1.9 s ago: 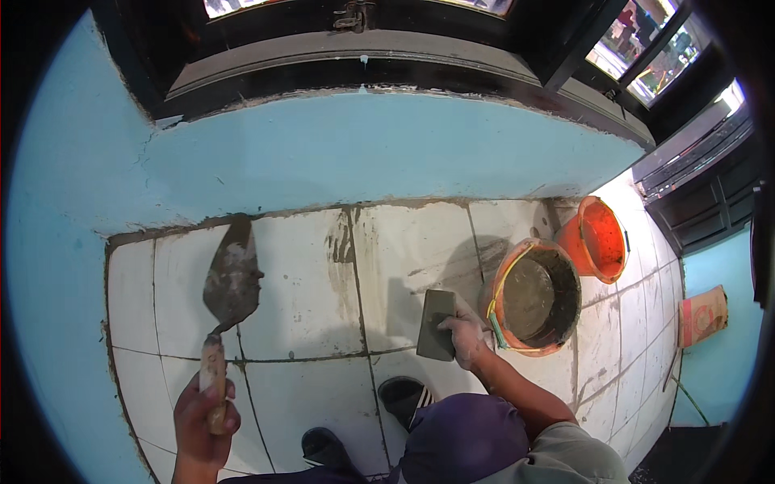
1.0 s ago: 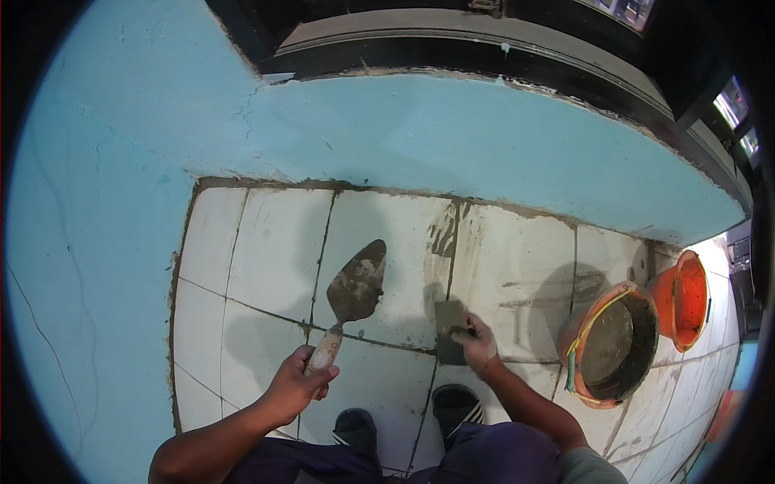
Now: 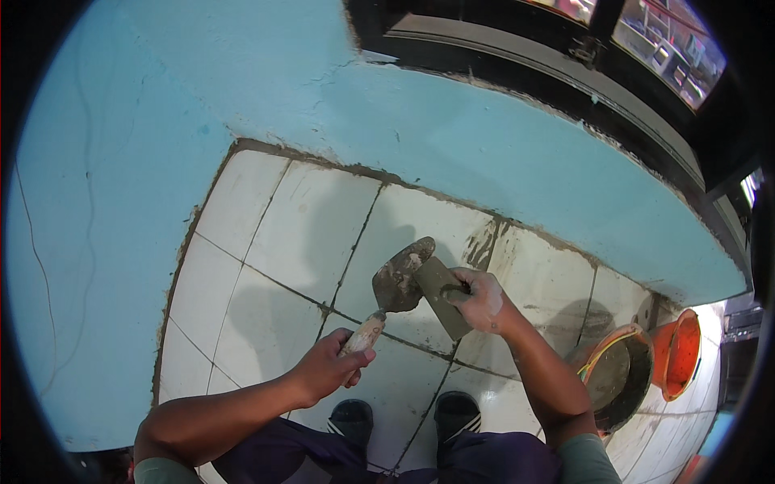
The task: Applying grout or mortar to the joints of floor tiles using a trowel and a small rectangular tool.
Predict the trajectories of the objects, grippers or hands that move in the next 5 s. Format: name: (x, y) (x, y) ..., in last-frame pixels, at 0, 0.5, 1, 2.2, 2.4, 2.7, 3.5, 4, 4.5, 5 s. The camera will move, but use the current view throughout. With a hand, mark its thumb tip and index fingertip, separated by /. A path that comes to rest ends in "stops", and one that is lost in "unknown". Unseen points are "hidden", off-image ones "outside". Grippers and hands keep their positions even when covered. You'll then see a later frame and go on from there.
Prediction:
pointed trowel with wooden handle: (395, 288) (396, 277) (370, 263) (357, 258) (354, 256) (342, 256) (356, 253) (362, 262) (445, 241) (480, 230)
small rectangular grout spreader: (444, 296) (478, 263) (523, 233) (517, 231) (513, 228) (511, 229) (525, 236) (475, 250) (514, 247) (498, 242)
left hand: (375, 351)/(364, 352) (369, 344)/(366, 345) (345, 324)/(344, 325) (325, 318)/(324, 321) (324, 316)/(323, 319) (316, 318)/(315, 320) (324, 312)/(323, 314) (323, 320)/(322, 324) (417, 301)/(408, 308) (468, 284)/(452, 288)
right hand: (450, 294)/(446, 280) (486, 253)/(476, 240) (531, 248)/(525, 229) (515, 238)/(518, 233) (514, 240)/(512, 228) (517, 240)/(514, 227) (524, 246)/(528, 237) (481, 260)/(484, 239) (516, 260)/(527, 234) (503, 250)/(506, 228)

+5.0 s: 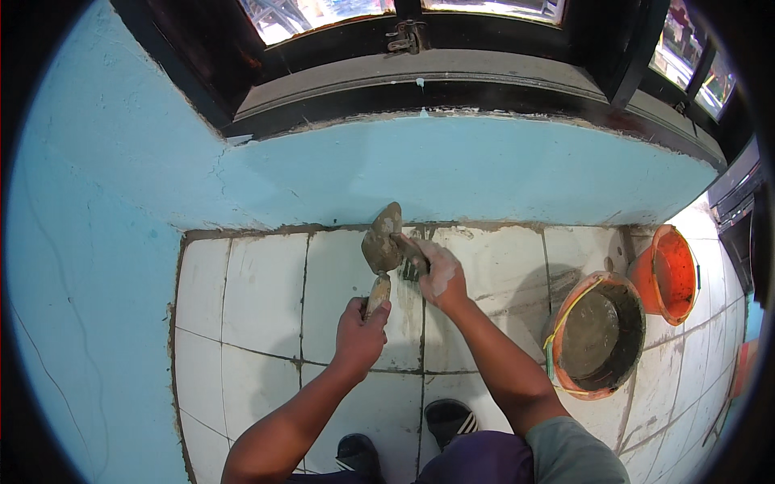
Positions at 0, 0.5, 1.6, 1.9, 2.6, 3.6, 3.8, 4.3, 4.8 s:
pointed trowel with wooden handle: (381, 250) (381, 252) (352, 263) (344, 262) (366, 227) (392, 297) (391, 303) (396, 312) (464, 238)
small rectangular grout spreader: (411, 253) (419, 276) (374, 301) (368, 302) (367, 301) (337, 301) (338, 302) (341, 300) (328, 304)
left hand: (385, 304)/(378, 312) (387, 299)/(382, 310) (378, 326)/(377, 317) (380, 325)/(381, 317) (376, 319)/(380, 312) (344, 321)/(308, 305) (343, 320)/(316, 300) (347, 323)/(335, 298) (332, 324)/(313, 308)
right hand: (418, 258)/(413, 237) (421, 269)/(409, 268) (385, 306)/(383, 301) (392, 310)/(399, 304) (407, 284)/(418, 269) (434, 352)/(439, 332) (431, 356)/(437, 337) (450, 352)/(443, 347) (500, 279)/(492, 257)

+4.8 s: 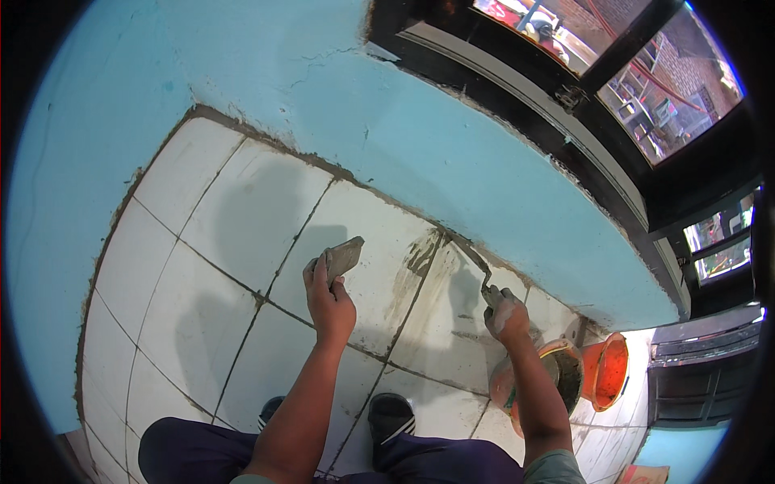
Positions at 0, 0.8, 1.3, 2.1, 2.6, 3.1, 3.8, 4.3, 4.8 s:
pointed trowel with wooden handle: (478, 261) (476, 255) (477, 254) (489, 259) (503, 269) (502, 281) (454, 264) (450, 261) (435, 244)
small rectangular grout spreader: (343, 258) (358, 261) (366, 264) (370, 263) (383, 251) (376, 203) (201, 281) (204, 247) (205, 244)
left hand: (336, 279)/(325, 254) (351, 283)/(340, 257) (360, 286)/(347, 261) (364, 285)/(350, 258) (376, 271)/(366, 245) (357, 220)/(357, 191) (168, 315)/(170, 268) (155, 289)/(163, 238) (168, 289)/(176, 238)
right hand: (491, 310)/(493, 288) (494, 303)/(495, 281) (498, 305)/(499, 282) (509, 309)/(510, 287) (519, 315)/(519, 296) (511, 308)/(511, 307) (449, 269)/(442, 269) (433, 241)/(427, 256) (404, 218)/(413, 236)

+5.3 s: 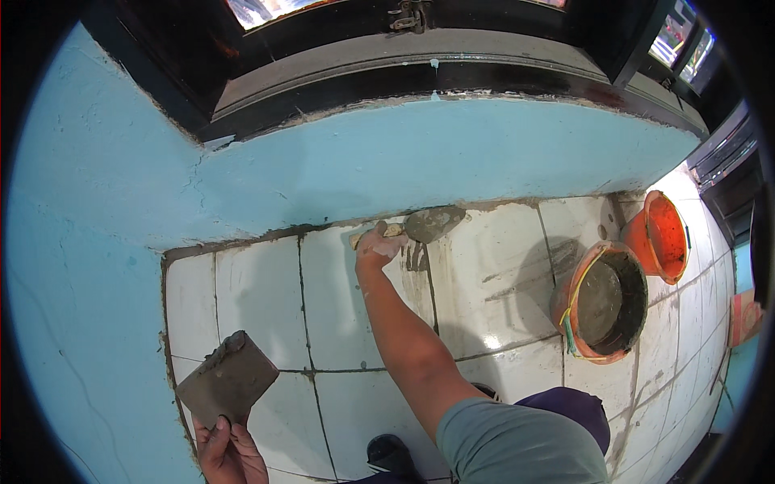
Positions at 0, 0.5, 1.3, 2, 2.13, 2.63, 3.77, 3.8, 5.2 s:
pointed trowel with wooden handle: (425, 225) (428, 224) (406, 228) (364, 238) (360, 242) (432, 226) (362, 243) (353, 247) (475, 225)
small rectangular grout spreader: (228, 380) (234, 367) (224, 373) (218, 381) (220, 378) (231, 374) (214, 387) (211, 391) (216, 402)
left hand: (220, 427)/(198, 388) (225, 406)/(219, 390) (215, 407)/(211, 391) (209, 417)/(202, 395) (212, 417)/(205, 398) (224, 417)/(204, 379) (205, 428)/(190, 397) (204, 431)/(188, 400) (216, 443)/(193, 413)
right hand: (382, 222)/(393, 228) (381, 218)/(398, 229) (366, 224)/(375, 231) (325, 245)/(337, 251) (321, 256)/(334, 259) (394, 225)/(406, 227) (320, 254)/(332, 260) (315, 263)/(327, 267) (512, 238)/(512, 225)

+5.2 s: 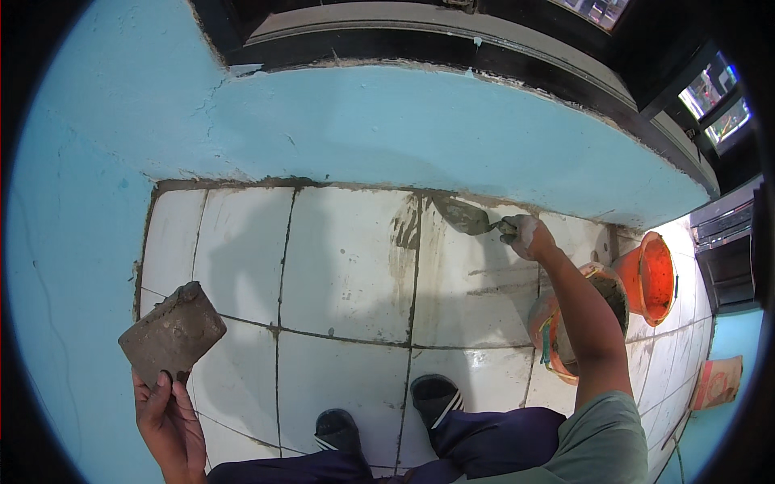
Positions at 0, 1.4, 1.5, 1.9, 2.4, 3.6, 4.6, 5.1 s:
pointed trowel with wooden handle: (469, 218) (387, 224) (351, 252) (276, 265) (244, 279) (437, 204) (461, 203) (466, 206)
small rectangular grout spreader: (172, 335) (197, 316) (193, 318) (168, 325) (162, 325) (145, 325) (147, 336) (148, 341)
left hand: (162, 379)/(146, 344) (190, 355)/(172, 320) (195, 356)/(175, 320) (178, 360)/(162, 339) (135, 352)/(154, 335) (107, 353)/(135, 317) unknown
right hand: (503, 238)/(505, 227) (457, 252)/(449, 226) (437, 265)/(424, 237) (365, 309)/(350, 276) (331, 342)/(312, 307) (476, 256)/(467, 233) (498, 242)/(487, 223) (502, 245)/(492, 226)

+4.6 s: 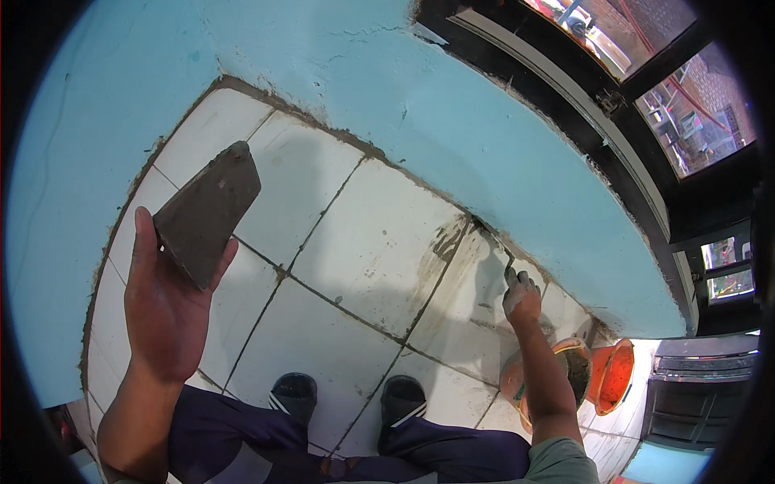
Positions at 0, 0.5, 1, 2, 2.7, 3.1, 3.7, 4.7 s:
pointed trowel with wooden handle: (500, 244) (503, 249) (517, 254) (457, 247) (270, 200) (257, 204) (322, 204) (246, 216)
small rectangular grout spreader: (203, 216) (202, 223) (207, 217) (228, 207) (202, 181) (199, 182) (159, 173) (161, 170)
right hand: (514, 290)/(512, 271) (516, 294)/(515, 276) (527, 300)/(525, 283) (436, 262)/(437, 264) (296, 256)/(296, 229) (296, 246)/(287, 227) (343, 264)/(344, 235) (310, 275)/(305, 268)

